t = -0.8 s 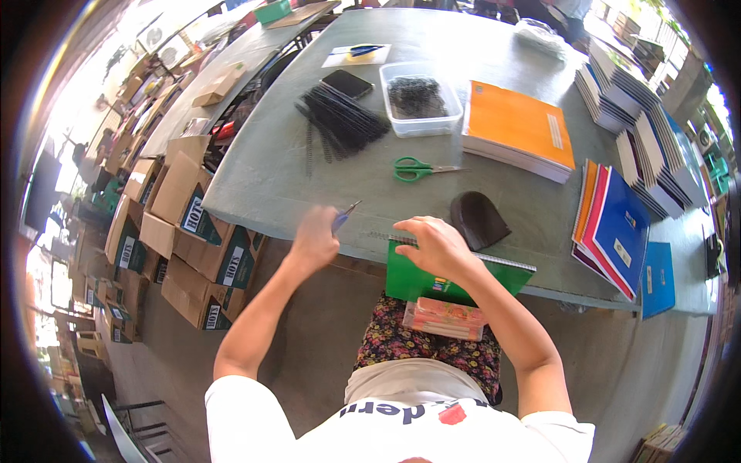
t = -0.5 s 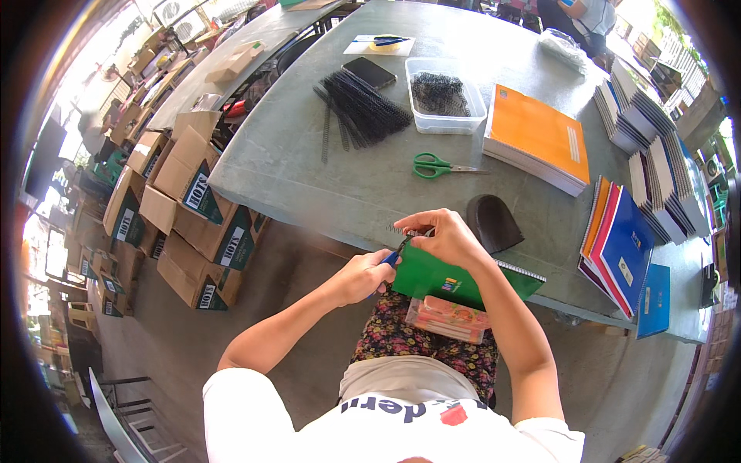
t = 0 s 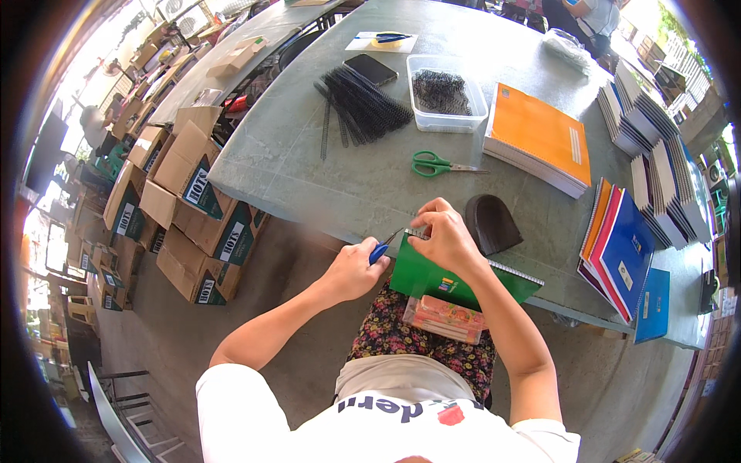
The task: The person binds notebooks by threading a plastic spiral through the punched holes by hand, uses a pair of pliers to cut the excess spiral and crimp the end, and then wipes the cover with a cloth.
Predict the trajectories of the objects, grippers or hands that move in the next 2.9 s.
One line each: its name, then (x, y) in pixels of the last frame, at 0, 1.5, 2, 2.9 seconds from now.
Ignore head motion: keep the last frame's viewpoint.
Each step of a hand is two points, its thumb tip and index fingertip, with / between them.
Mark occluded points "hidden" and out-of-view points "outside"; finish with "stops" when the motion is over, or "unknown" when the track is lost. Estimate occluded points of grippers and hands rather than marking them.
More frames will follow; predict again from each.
blue-handled pliers: (381, 249) (365, 185) (352, 184) (364, 186)
green spiral notebook: (461, 279) (675, 229) (596, 248) (596, 248)
light blue notebook: (653, 304) (653, 304) (641, 304) (602, 234)
left hand: (386, 260)/(378, 261) (373, 189)/(361, 170) (361, 188)/(350, 170) (592, 227)/(574, 210)
right hand: (412, 239)/(411, 230) (669, 209)/(667, 209) (639, 325)/(648, 334) (625, 257)/(626, 265)

